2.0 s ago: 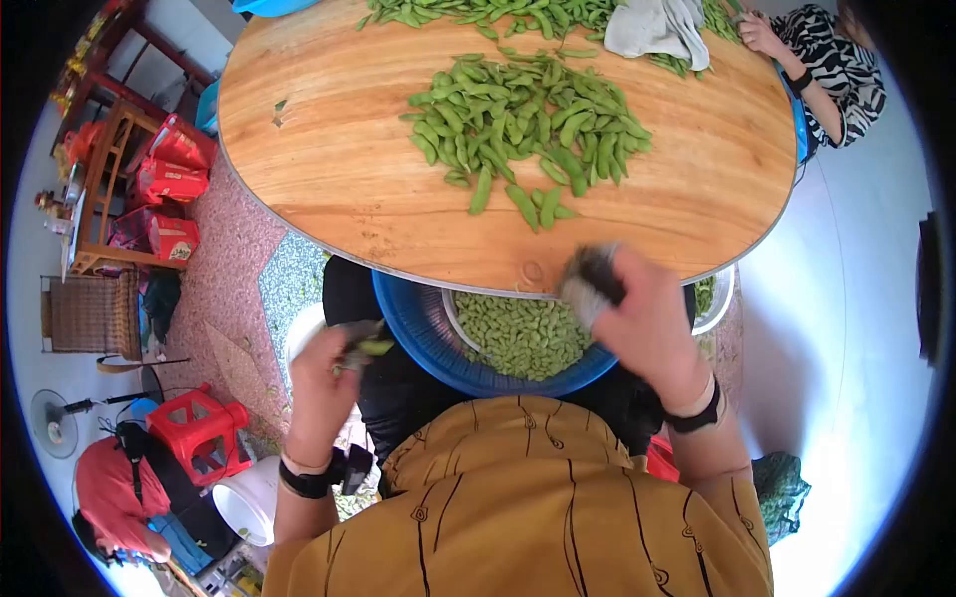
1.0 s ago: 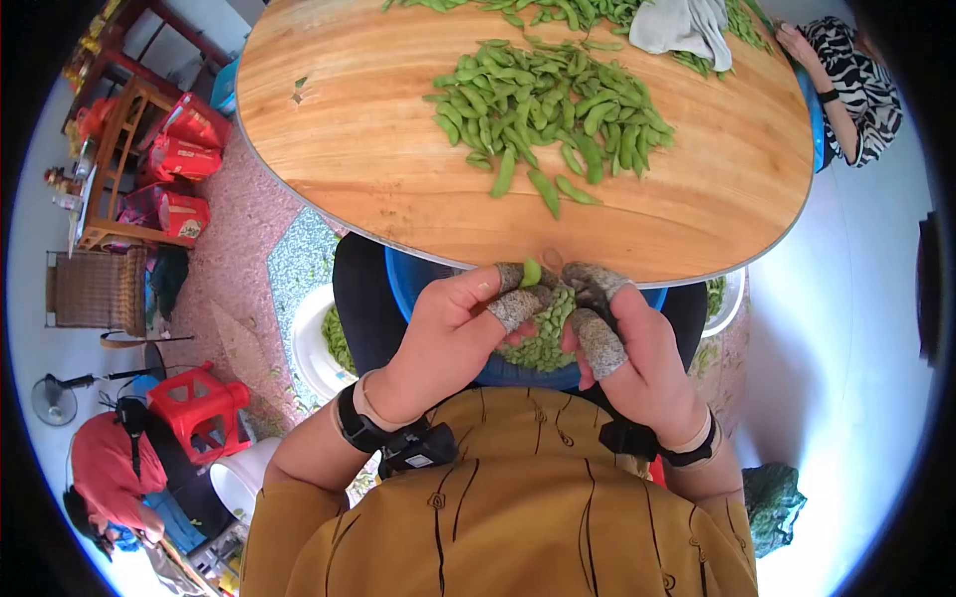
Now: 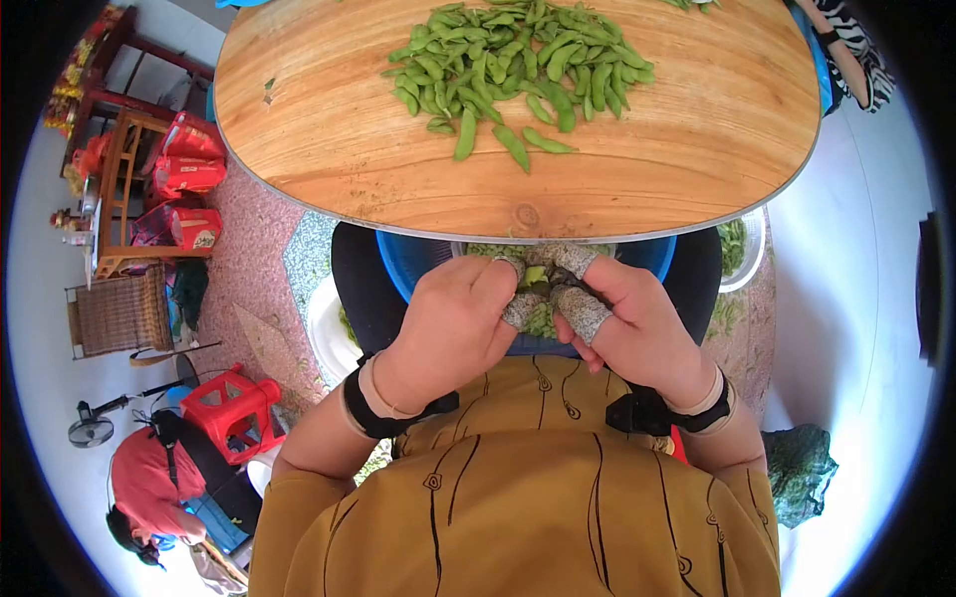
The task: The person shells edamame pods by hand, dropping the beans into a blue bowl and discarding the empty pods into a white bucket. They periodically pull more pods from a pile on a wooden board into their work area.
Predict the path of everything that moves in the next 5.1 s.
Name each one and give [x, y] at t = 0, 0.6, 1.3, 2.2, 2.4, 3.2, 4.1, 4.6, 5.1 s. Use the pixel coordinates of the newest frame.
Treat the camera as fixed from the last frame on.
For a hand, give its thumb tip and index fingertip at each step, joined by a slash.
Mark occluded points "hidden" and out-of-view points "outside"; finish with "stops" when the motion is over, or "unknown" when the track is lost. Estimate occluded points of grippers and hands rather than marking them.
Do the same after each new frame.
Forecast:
green edamame pod: [533, 276] [539, 296] [541, 312] hidden hidden hidden hidden hidden hidden
green edamame pod: [547, 142] [547, 142] [547, 142] [526, 229] [524, 241] [537, 279] [530, 300] [530, 340] [328, 309]
left hand: [514, 295]/[504, 290] [501, 328]/[534, 321] [508, 338]/[518, 345] [508, 268]/[535, 260] [490, 286]/[531, 261] [519, 312]/[516, 285] [498, 326]/[523, 329] [516, 358]/[524, 354] [356, 333]/[332, 338]
right hand: [580, 313]/[547, 291] [572, 317]/[588, 295] [551, 328]/[561, 318] [548, 289]/[563, 248] [559, 301]/[562, 263] [569, 299]/[545, 295] [577, 299]/[590, 278] [552, 341]/[564, 345] [516, 217]/[537, 190]

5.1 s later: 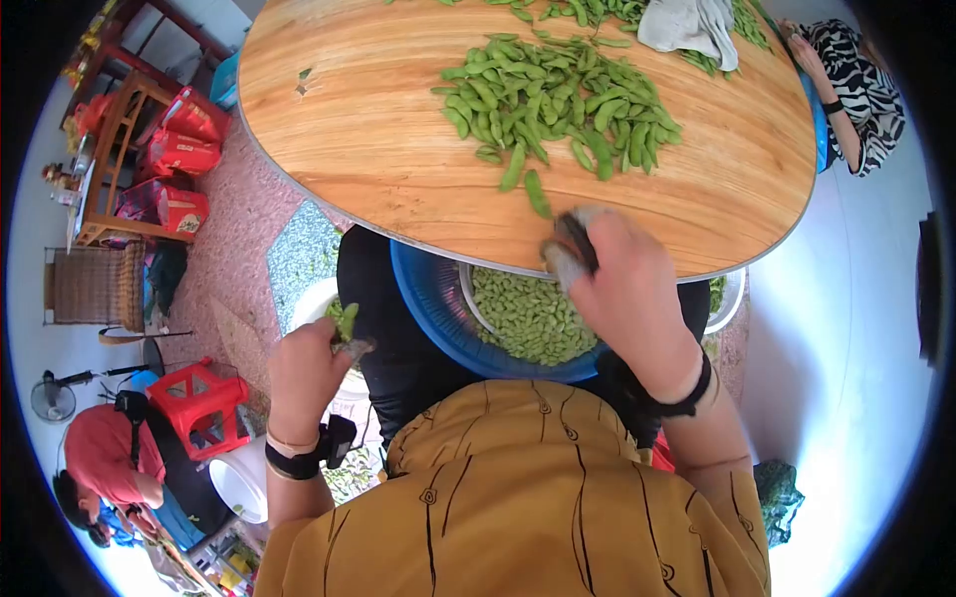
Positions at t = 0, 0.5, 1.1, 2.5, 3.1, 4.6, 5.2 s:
long green edamame pod: [536, 194] [537, 256] [557, 279] [570, 327] hidden hidden hidden
long green edamame pod: [512, 167] [512, 167] [512, 167] [512, 167] [512, 167] hidden [570, 287]
left hand: [369, 346]/[342, 348] [525, 291]/[543, 274] [516, 310]/[555, 293] [559, 351]/[574, 353] [536, 344]/[539, 335] [300, 327]/[293, 329] [525, 309]/[550, 286]
right hand: [560, 254]/[583, 233] [552, 314]/[569, 294] [587, 330]/[576, 274] [590, 334]/[599, 313] [585, 336]/[599, 324] [507, 183]/[535, 169] [597, 294]/[588, 257]

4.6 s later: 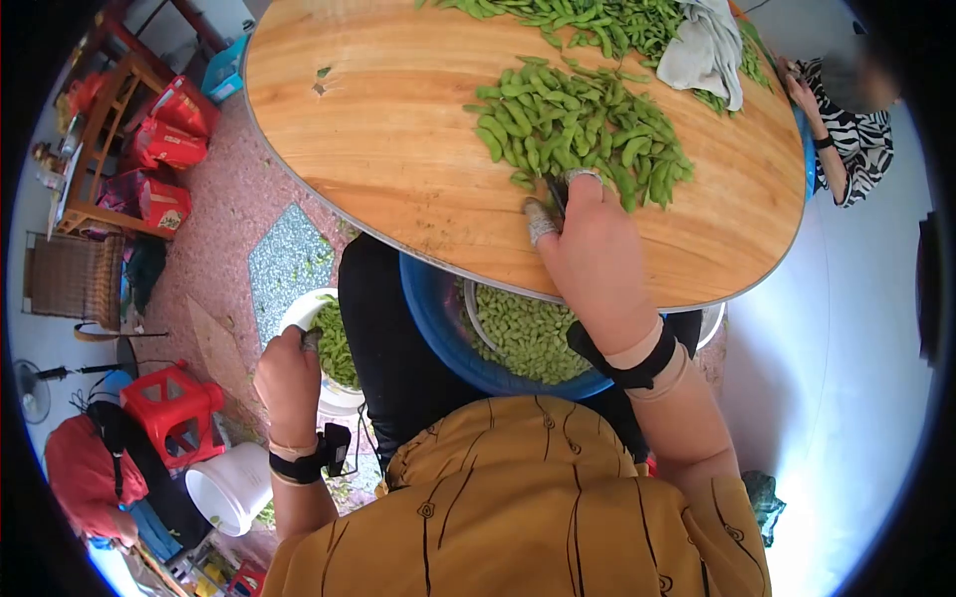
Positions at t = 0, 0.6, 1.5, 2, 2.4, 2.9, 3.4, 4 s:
long green edamame pod: hidden [595, 315] [585, 335] [587, 336] [571, 331] [576, 371] [350, 330] hidden
short green edamame pod: [521, 182] [521, 182] [521, 182] [521, 182] [521, 182] [521, 182] [521, 182] [537, 217]
left hand: [302, 343]/[294, 345] [558, 336]/[582, 315] [584, 355]/[579, 333] [572, 369]/[582, 362] [544, 354]/[565, 360] [559, 397]/[573, 402] [361, 333]/[357, 325] [517, 225]/[521, 197]
right hand: [542, 212]/[571, 200] [631, 325]/[623, 290] [626, 360]/[600, 341] [625, 370]/[611, 353] [606, 357]/[622, 343] [599, 383]/[601, 376] [575, 293]/[590, 276] [594, 326]/[607, 314]

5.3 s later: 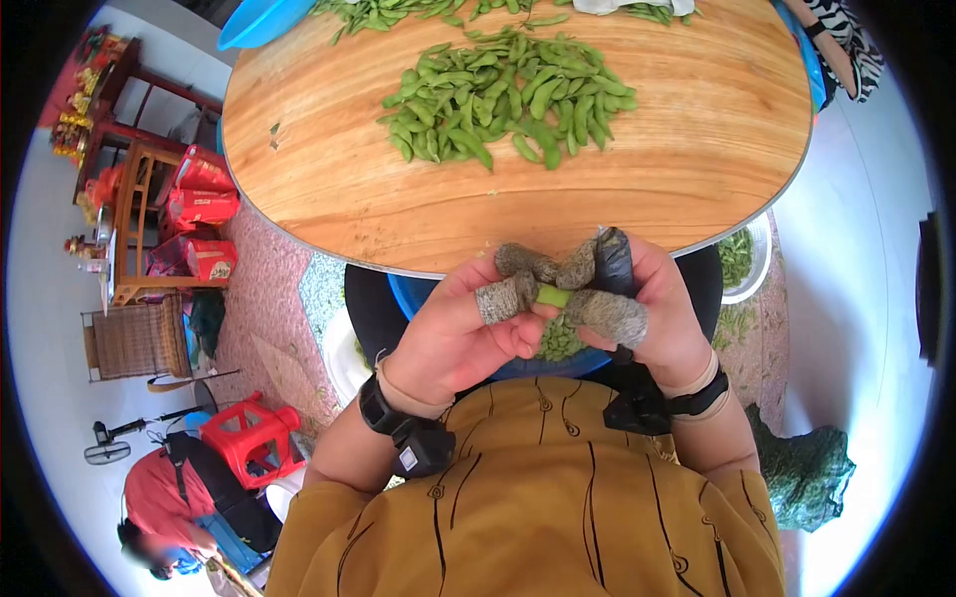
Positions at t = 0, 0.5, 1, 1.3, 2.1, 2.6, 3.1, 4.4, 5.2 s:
short green edamame pod: [553, 296] [554, 317] [532, 268] [527, 273] [524, 289] [534, 309] [533, 321] [354, 359] hidden
left hand: [504, 279]/[532, 265] [512, 331]/[552, 310] [508, 301]/[526, 259] [497, 298]/[517, 273] [512, 312]/[521, 313] [505, 338]/[530, 337] [510, 348]/[528, 353] [362, 363]/[349, 361] [460, 305]/[474, 269]
right hand: [581, 306]/[562, 271] [568, 318]/[560, 290] [572, 318]/[545, 277] [568, 321]/[536, 290] [563, 319]/[546, 324] [571, 341]/[575, 317] [567, 342]/[577, 330] [582, 320]/[598, 297] [581, 170]/[608, 159]

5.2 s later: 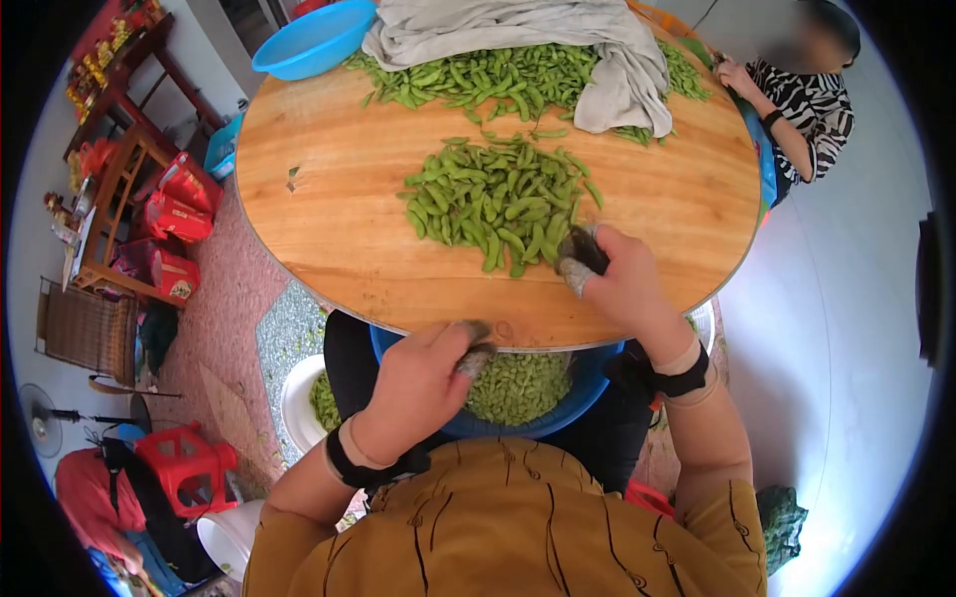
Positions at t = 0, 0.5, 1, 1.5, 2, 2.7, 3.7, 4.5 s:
green edamame pod: hidden [532, 326] [536, 337] [529, 362] [528, 378] [521, 395] hidden hidden
green edamame pod: hidden [550, 253] [550, 253] [550, 253] [550, 253] [550, 253] [538, 305] [532, 356]
left hand: [462, 363]/[478, 336] [506, 361]/[536, 337] [496, 371]/[516, 341] [509, 388]/[507, 370] [502, 396]/[525, 396] [511, 415]/[515, 412] [467, 371]/[475, 361] [500, 370]/[515, 356]
right hand: [567, 268]/[586, 261] [564, 369]/[553, 338] [566, 374]/[543, 331] [554, 383]/[531, 368] [555, 381]/[557, 357] [531, 402]/[530, 399] [555, 329]/[561, 311] [558, 372]/[537, 342]

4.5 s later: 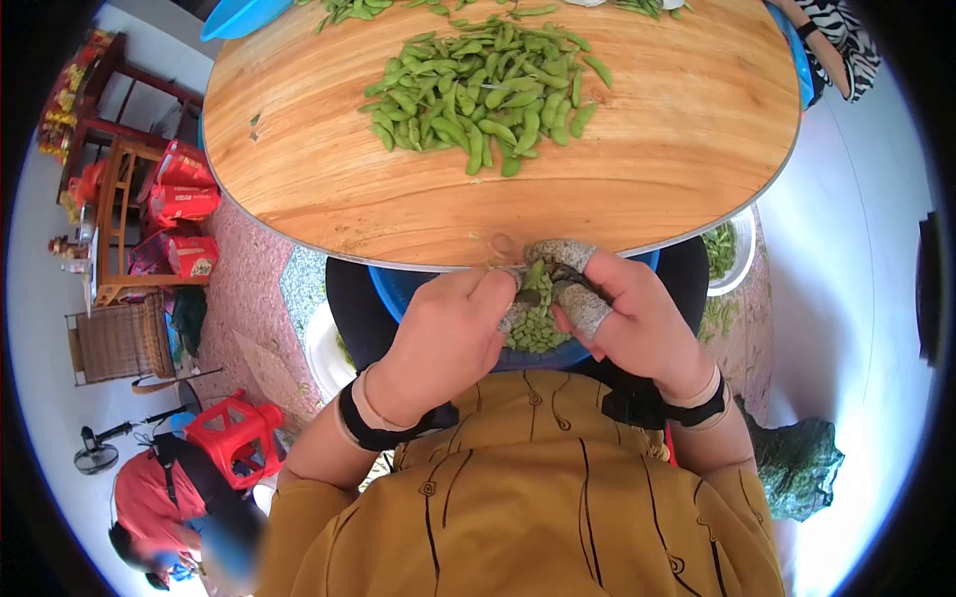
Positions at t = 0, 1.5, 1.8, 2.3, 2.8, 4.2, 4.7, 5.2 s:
green edamame pod: [583, 119] [583, 119] [583, 119] [583, 119] [583, 119] [556, 264] [558, 302] [546, 281]
left hand: [496, 298]/[514, 279] [488, 352]/[494, 344] [498, 357]/[515, 359] [482, 362]/[489, 358] [316, 348]/[314, 339] [509, 307]/[548, 298] [533, 334]/[541, 332] [506, 302]/[514, 282]
right hand: [571, 297]/[541, 259] [540, 334]/[547, 318] [526, 346]/[541, 336] [520, 354]/[527, 329] [593, 144]/[610, 136] [584, 315]/[565, 279] [579, 311]/[538, 291] [566, 314]/[536, 293]

